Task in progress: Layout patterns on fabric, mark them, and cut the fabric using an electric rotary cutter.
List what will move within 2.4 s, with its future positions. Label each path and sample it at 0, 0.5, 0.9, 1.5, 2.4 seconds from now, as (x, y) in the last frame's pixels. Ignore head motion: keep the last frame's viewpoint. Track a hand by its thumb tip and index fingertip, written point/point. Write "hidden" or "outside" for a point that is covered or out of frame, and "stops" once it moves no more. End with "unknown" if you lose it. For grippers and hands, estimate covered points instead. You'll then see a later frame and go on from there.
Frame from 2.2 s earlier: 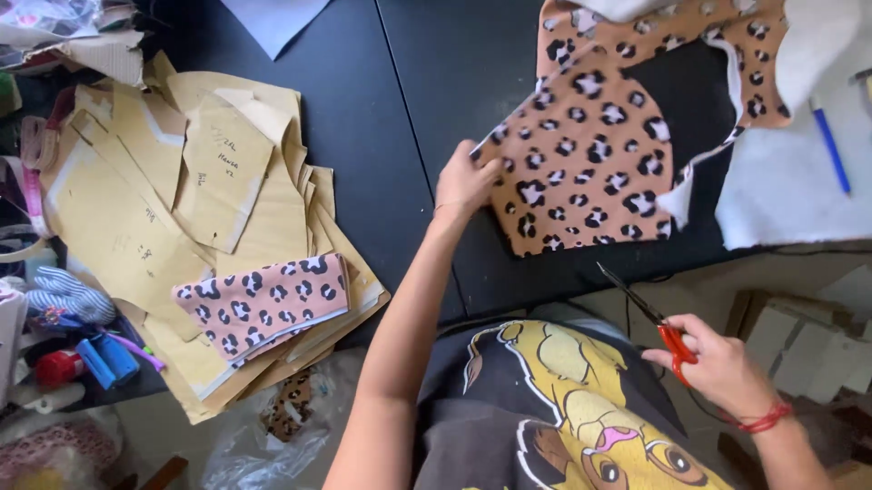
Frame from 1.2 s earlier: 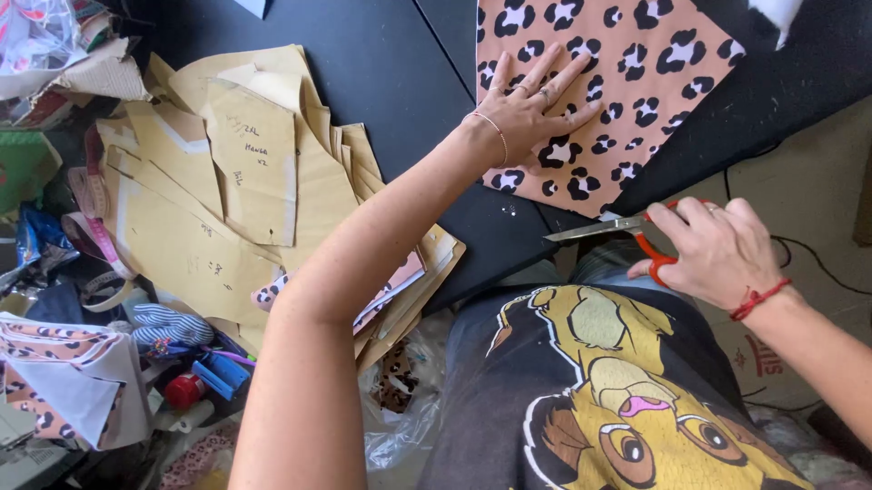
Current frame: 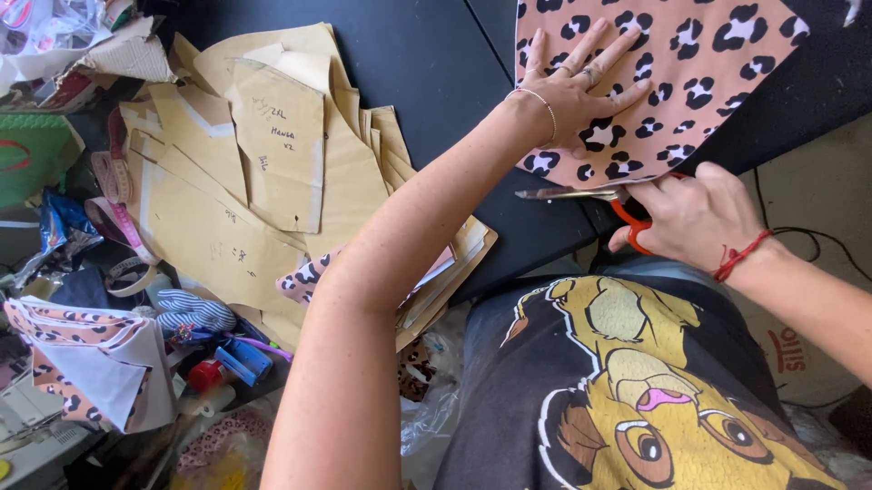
red-handled scissors: (610, 195) (588, 189) (572, 180) (665, 108) outside
wide leopard-print fabric piece with white backing: (649, 82) (652, 76) (656, 70) (654, 18) (676, 10)
left hand: (577, 161)/(650, 84) (584, 164)/(652, 84) (578, 156)/(653, 84) (564, 252)/(533, 197) (608, 64)/(592, 71)
right hand: (610, 245)/(636, 191) (585, 233)/(603, 175) (575, 223)/(593, 176) (666, 164)/(700, 123) outside

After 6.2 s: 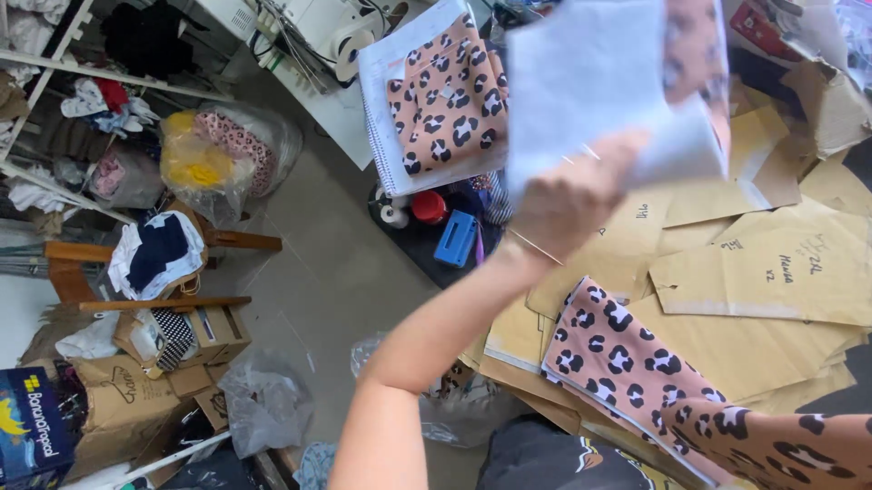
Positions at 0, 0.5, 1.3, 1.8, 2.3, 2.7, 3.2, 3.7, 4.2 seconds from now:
wide leopard-print fabric piece with white backing: (613, 95) (648, 218) stops
leopard-print fabric piece with white backing: hidden hidden (464, 164) (451, 98) (446, 93) (450, 125) stops
roll of masking tape: hidden hidden hidden hidden (571, 178) (830, 440) outside outside outside
left hand: (598, 171)/(609, 139) (443, 98)/(408, 97) (431, 166)/(430, 168) (426, 78)/(416, 46) (504, 102)/(478, 69) (835, 482)/(808, 459) outside outside outside

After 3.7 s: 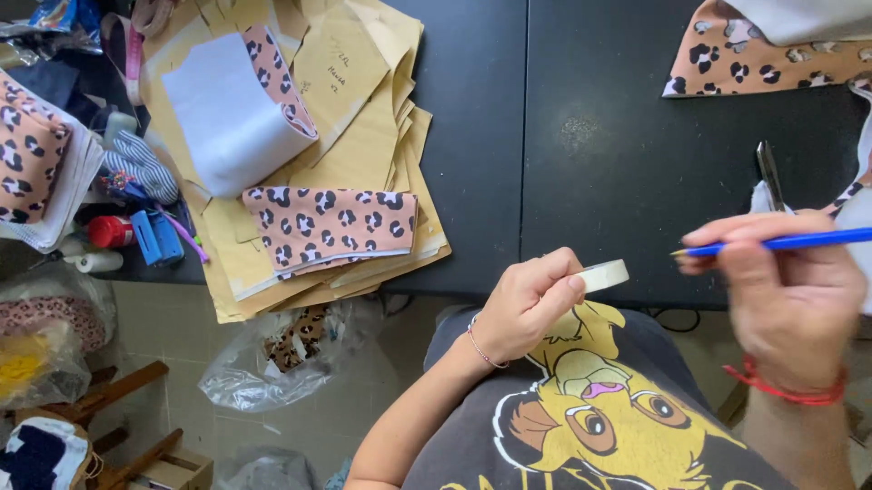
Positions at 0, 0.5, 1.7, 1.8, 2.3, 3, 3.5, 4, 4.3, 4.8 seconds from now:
roll of masking tape: (597, 278) (563, 270) (449, 236) (429, 236) (193, 251) (217, 259) (294, 255) (292, 254) (287, 251) (264, 254)
blue pen with white cap: (790, 242) (688, 248) (521, 289) (506, 276) (311, 163) (240, 75) (329, 193) (318, 180) (312, 176) (298, 258)
left hand: (581, 281)/(572, 303) (552, 280)/(540, 295) (462, 241)/(456, 243) (443, 232)/(434, 228) (171, 254)/(180, 246) (184, 260)/(183, 236) (255, 249)/(254, 215) (258, 257)/(246, 219) (254, 256)/(239, 218) (245, 250)/(228, 216)
right hand: (738, 208)/(743, 206) (570, 228)/(586, 268) (478, 225)/(478, 232) (466, 219)/(466, 233) (257, 144)/(261, 139) (234, 81)/(254, 67) (275, 189)/(295, 217) (265, 209)/(293, 236) (266, 203)/(291, 231) (260, 232)/(258, 231)

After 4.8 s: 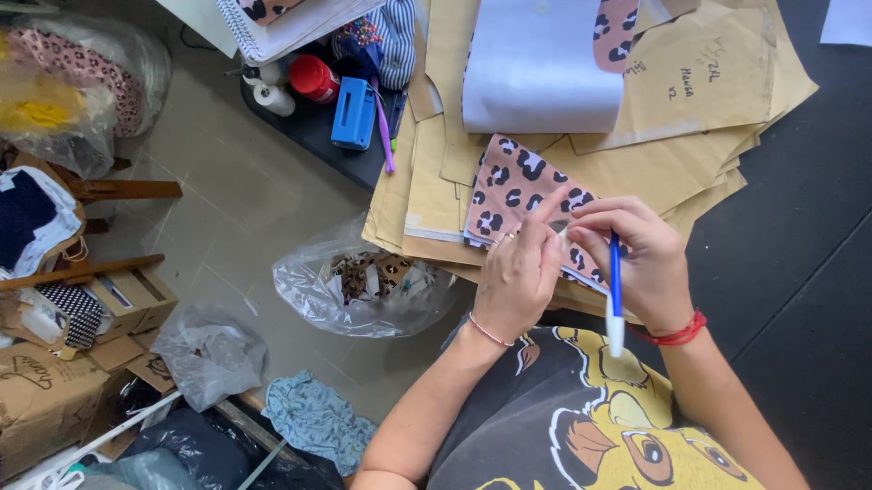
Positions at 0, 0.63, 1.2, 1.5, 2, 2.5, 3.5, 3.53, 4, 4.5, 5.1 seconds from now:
wide leopard-print fabric piece with white backing: (548, 63) (548, 63) (548, 63) (548, 63) (548, 63) (595, 39) outside outside outside hidden hidden
narrow folded leopard-print fabric piece: (529, 201) (529, 201) (555, 216) (562, 227) (557, 32) (539, 9) outside outside outside hidden hidden
roll of masking tape: (545, 241) (396, 180) (407, 176) stops
blue pen with white cap: (616, 286) (568, 232) (640, 213) (612, 246) (621, 149) (718, 242) (646, 209) (644, 202) (783, 253) (774, 246) (774, 246)
left hand: (557, 238)/(563, 190) (414, 191)/(404, 168) (503, 219)/(466, 206) (512, 217)/(478, 210) (543, 79)/(550, 29) (541, 88)/(552, 42) (327, 20)/outside (335, 22)/outside (669, 239)/(719, 204) outside outside
right hand: (576, 225)/(574, 222) (542, 199)/(545, 197) (595, 200)/(613, 205) (618, 247)/(631, 234) (612, 133)/(593, 143) (666, 215)/(637, 218) (599, 208)/(583, 207) (595, 209)/(580, 209) (724, 277)/(769, 257) outside outside

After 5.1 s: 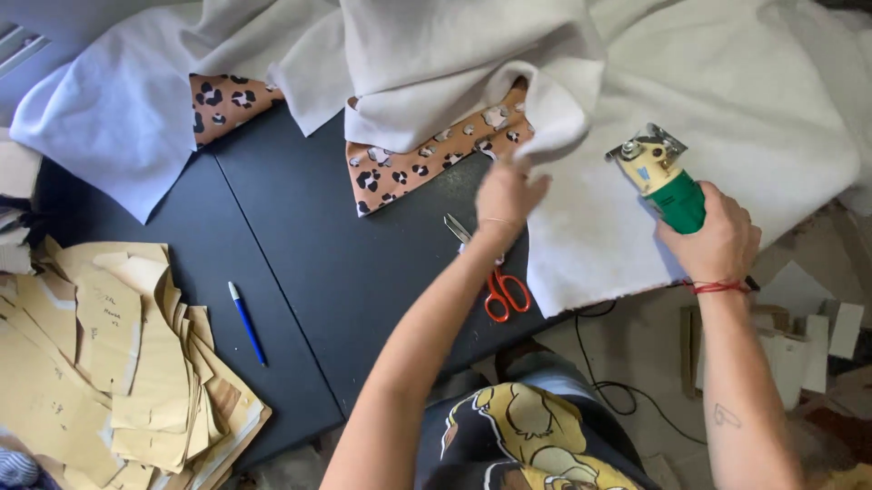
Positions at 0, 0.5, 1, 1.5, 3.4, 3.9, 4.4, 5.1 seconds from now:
red-handled scissors: (490, 272) (490, 272) (490, 272) (342, 267) (285, 278) stops
green electric rotary cutter: (668, 188) (448, 330) (388, 355) stops
large leopard-print fabric sheet with white backing: (545, 88) (427, 110) (292, 154) (292, 154) (644, 87) (687, 157) (690, 95) (629, 63)
left hand: (537, 179)/(525, 163) (190, 124)/(178, 109) (150, 213)/(105, 196) (284, 221)/(280, 201) unknown
right hand: (662, 228)/(696, 193) (469, 359)/(468, 314) (398, 328)/(397, 300) (386, 300)/(373, 273) (580, 308)/(559, 309) (828, 315)/(826, 302) (782, 290)/(784, 287) (780, 52)/(797, 53)

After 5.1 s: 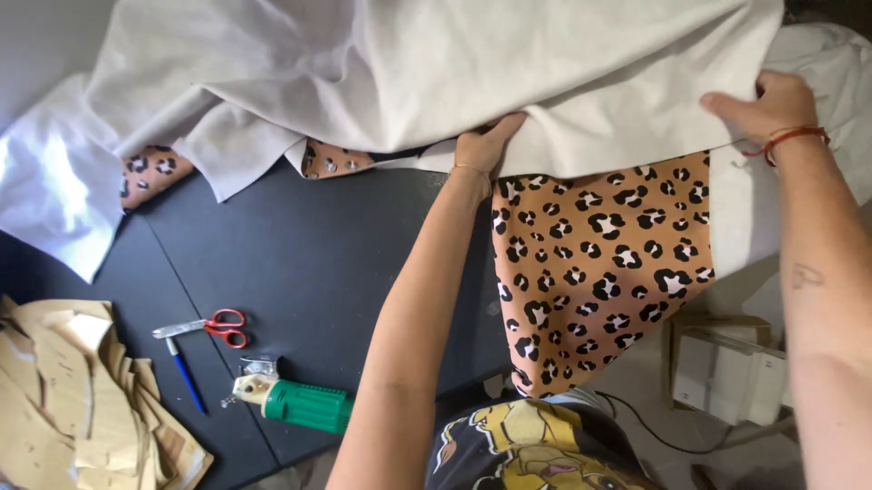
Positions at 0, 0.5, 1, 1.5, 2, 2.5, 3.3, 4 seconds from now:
large leopard-print fabric sheet with white backing: (545, 109) (466, 131) (514, 108) (497, 110) (397, 103) (285, 171) (386, 132) (358, 103)
left hand: (522, 116)/(504, 122) (336, 132)/(316, 143) (327, 116)/(322, 122) (290, 103)/(324, 123) (210, 173)/(234, 151) outside (282, 82)/(221, 23) (130, 96)/(98, 48)

